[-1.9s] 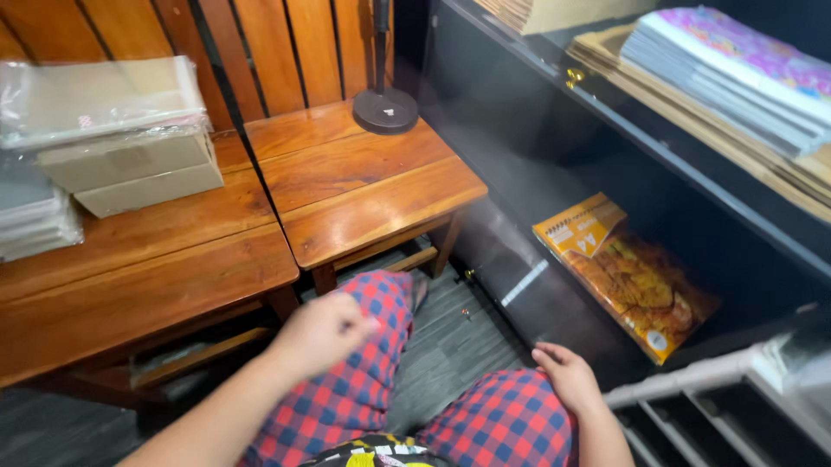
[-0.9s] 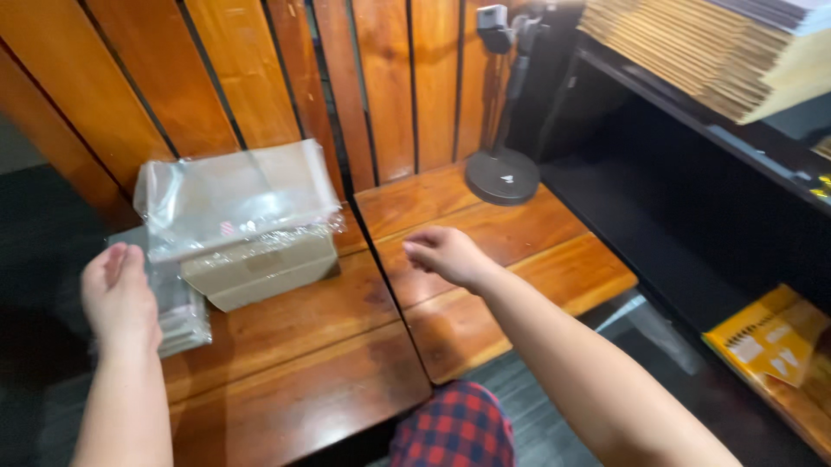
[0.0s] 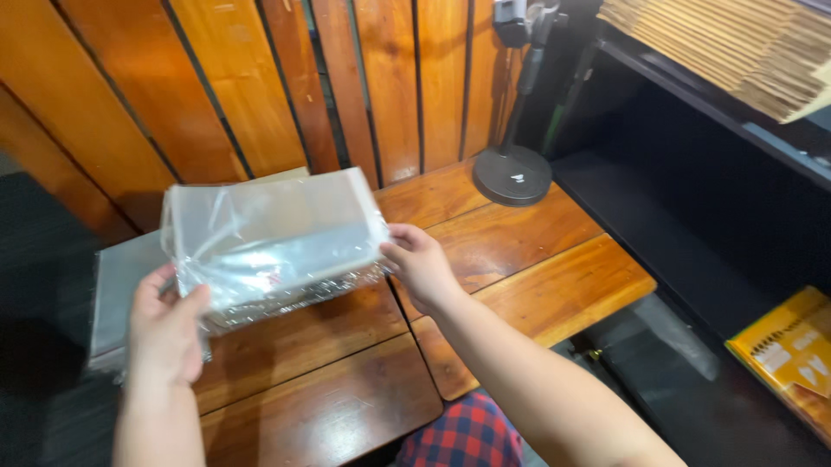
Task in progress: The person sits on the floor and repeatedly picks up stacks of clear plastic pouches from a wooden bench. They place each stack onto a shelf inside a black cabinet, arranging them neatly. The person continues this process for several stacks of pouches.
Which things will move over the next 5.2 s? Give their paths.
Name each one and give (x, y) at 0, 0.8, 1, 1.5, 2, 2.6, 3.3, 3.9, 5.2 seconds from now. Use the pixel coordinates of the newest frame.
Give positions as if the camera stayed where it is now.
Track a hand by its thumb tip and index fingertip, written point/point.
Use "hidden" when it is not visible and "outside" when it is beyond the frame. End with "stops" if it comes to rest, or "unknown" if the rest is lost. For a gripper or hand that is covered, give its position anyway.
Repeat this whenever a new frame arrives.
clear pouch pack with red checkered sticker: (275, 236) (496, 290) (491, 292) (493, 295) (499, 294) (785, 218) outside outside outside
clear pouch pack with pink seal strips: (286, 275) (512, 333) (506, 341) (517, 349) (585, 330) stops
left hand: (205, 286)/(176, 264) (434, 319)/(412, 294) (430, 317)/(411, 300) (429, 329)/(416, 318) (428, 323)/(416, 306) (737, 259)/(716, 205) outside outside (691, 302)/(686, 286)
right hand: (381, 246)/(380, 233) (572, 327)/(577, 311) (562, 332)/(569, 319) (571, 333)/(577, 326) (582, 329)/(583, 314) outside outside outside outside

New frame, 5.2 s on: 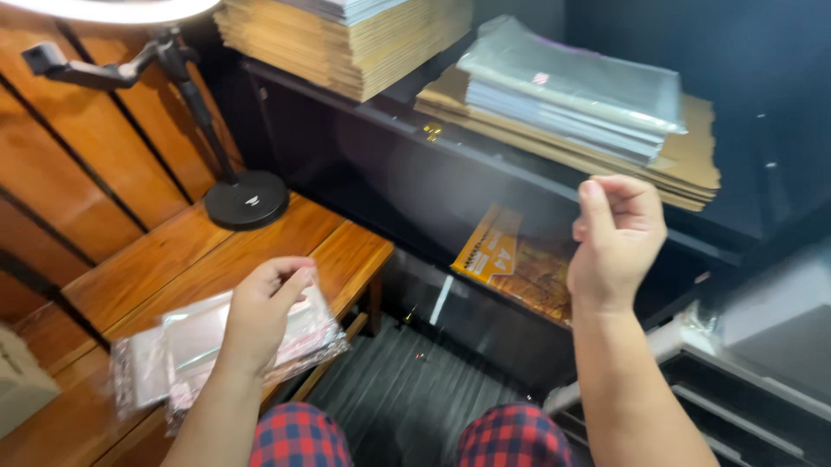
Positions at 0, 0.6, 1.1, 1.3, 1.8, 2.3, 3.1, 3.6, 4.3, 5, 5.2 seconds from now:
clear pouch pack with pink seal strips: (253, 340) (253, 340) (219, 341) (225, 341) (230, 341) (239, 340) (246, 337) (243, 313) (394, 105) (583, 40) (582, 46)
left hand: (307, 270)/(310, 258) (167, 406)/(161, 400) (176, 397)/(174, 398) (173, 394)/(168, 397) (176, 392)/(171, 392) (186, 392)/(175, 392) (181, 386)/(173, 380) (163, 364)/(160, 356) (252, 119)/(257, 115) (492, 8)/(501, 19) (494, 21)/(503, 28)
right hand: (590, 182)/(602, 181) (364, 293)/(367, 288) (323, 330)/(334, 315) (322, 329)/(336, 315) (322, 328)/(325, 326) (319, 330)/(325, 323) (322, 332)/(319, 321) (327, 311)/(322, 298) (522, 146)/(521, 143) (694, 79)/(695, 81) (690, 85)/(683, 82)

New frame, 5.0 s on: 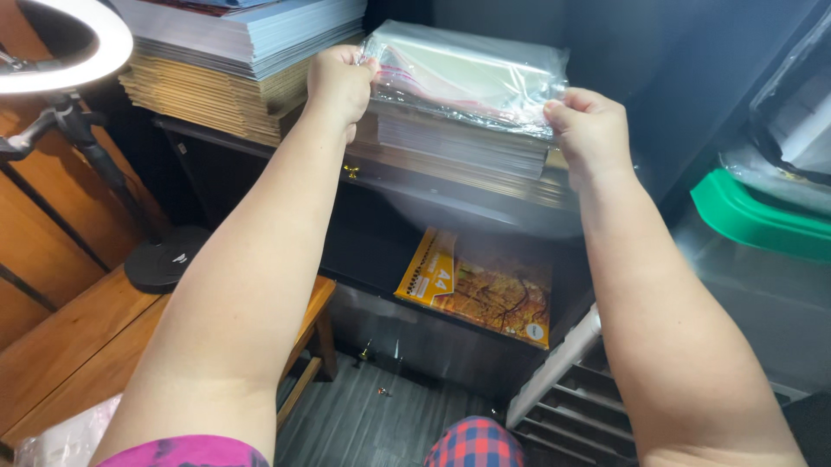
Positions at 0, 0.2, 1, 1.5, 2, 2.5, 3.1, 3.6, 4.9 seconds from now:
clear pouch pack with pink seal strips: (465, 80) (466, 85) (466, 109) stops
small pack of clear pouches: (71, 438) (71, 438) (71, 438) (71, 438) (71, 438) (71, 438) outside outside (151, 374)
left hand: (373, 61)/(381, 70) (378, 71)/(387, 77) (380, 91)/(380, 82) (360, 98)/(355, 91) (207, 333)/(205, 322) outside outside outside (144, 409)/(131, 398)
right hand: (546, 108)/(546, 110) (545, 112)/(540, 110) (543, 130)/(546, 120) (584, 123)/(590, 114) (446, 225)/(448, 220) (285, 326)/(280, 323) outside/(128, 449) outside (213, 417)/(214, 373)

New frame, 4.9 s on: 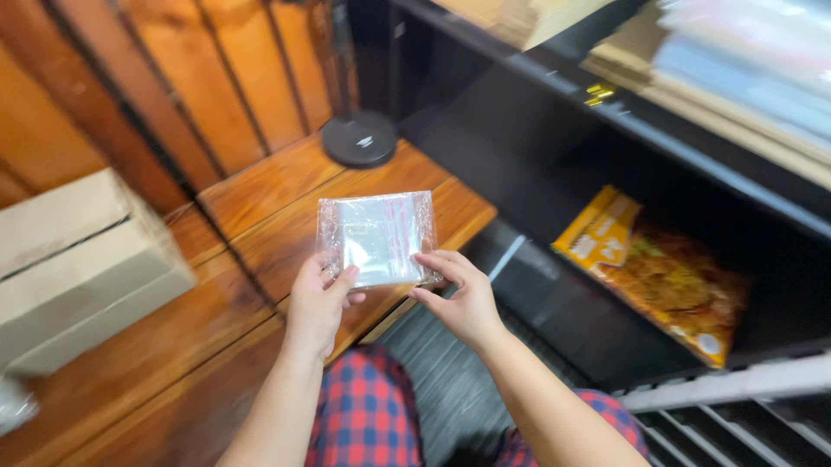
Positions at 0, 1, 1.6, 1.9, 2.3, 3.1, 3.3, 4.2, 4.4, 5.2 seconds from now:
clear pouch pack with pink seal strips: (760, 26) (760, 26) (760, 26) (760, 26) (760, 26) (760, 26) (748, 36) (748, 7) (752, 4) (766, 8)
small pack of clear pouches: (377, 239) outside outside outside outside outside outside outside outside outside
stack of flat brown cardboard sheets: (708, 114) (708, 114) (708, 114) (708, 114) (708, 114) (712, 126) (709, 115) (704, 86) stops
stack of white paper bags with purple print: (747, 80) (747, 80) (747, 80) (747, 80) (747, 80) (747, 80) (736, 84) (731, 50) (732, 49) (748, 51)
left hand: (352, 265)/(338, 252) (793, 3)/outside (783, 20)/outside outside (633, 115)/(642, 105) (715, 164)/(681, 113) (720, 135)/(682, 95) (707, 76)/(673, 49) (701, 85)/(670, 51) (708, 89)/(673, 51)
right hand: (405, 293)/(415, 257) outside outside outside outside outside outside outside outside outside

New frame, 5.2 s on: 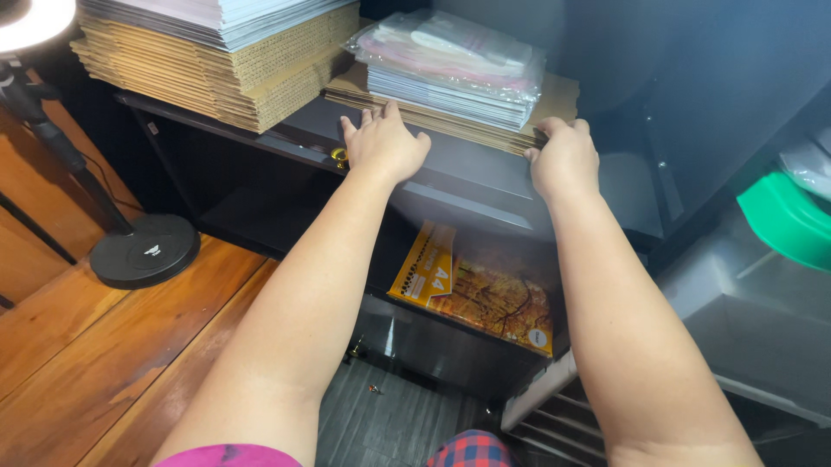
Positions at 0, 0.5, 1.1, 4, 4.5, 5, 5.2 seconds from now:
small pack of clear pouches: (465, 42) (467, 42) (445, 34) (445, 34) (445, 34) hidden hidden
stack of flat brown cardboard sheets: (448, 121) (449, 119) (447, 119) (421, 111) stops
left hand: (423, 132)/(392, 103) (425, 128)/(383, 102) (458, 147)/(441, 134) outside outside outside outside
right hand: (535, 151)/(543, 128) (539, 151)/(551, 129) (539, 150)/(549, 131) (530, 132)/(526, 141) unknown

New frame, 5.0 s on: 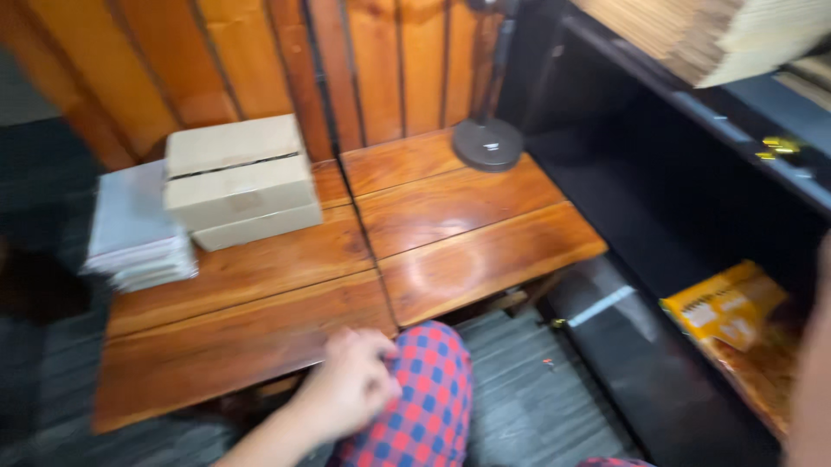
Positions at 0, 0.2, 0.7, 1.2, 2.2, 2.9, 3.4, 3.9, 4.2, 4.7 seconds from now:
thick stack of clear pouch packs: (138, 223) (138, 223) (138, 223) (146, 213) (161, 292) (256, 349) (437, 254) (575, 197) (567, 210) (569, 212)
left hand: (398, 388)/(382, 404) (266, 315)/(264, 325) (53, 250)/(74, 261) (116, 216)/(116, 229) (136, 329)/(144, 324) (260, 404)/(242, 386) (428, 309)/(412, 284) (563, 225)/(542, 211) (554, 228)/(535, 219) (534, 226)/(524, 206)

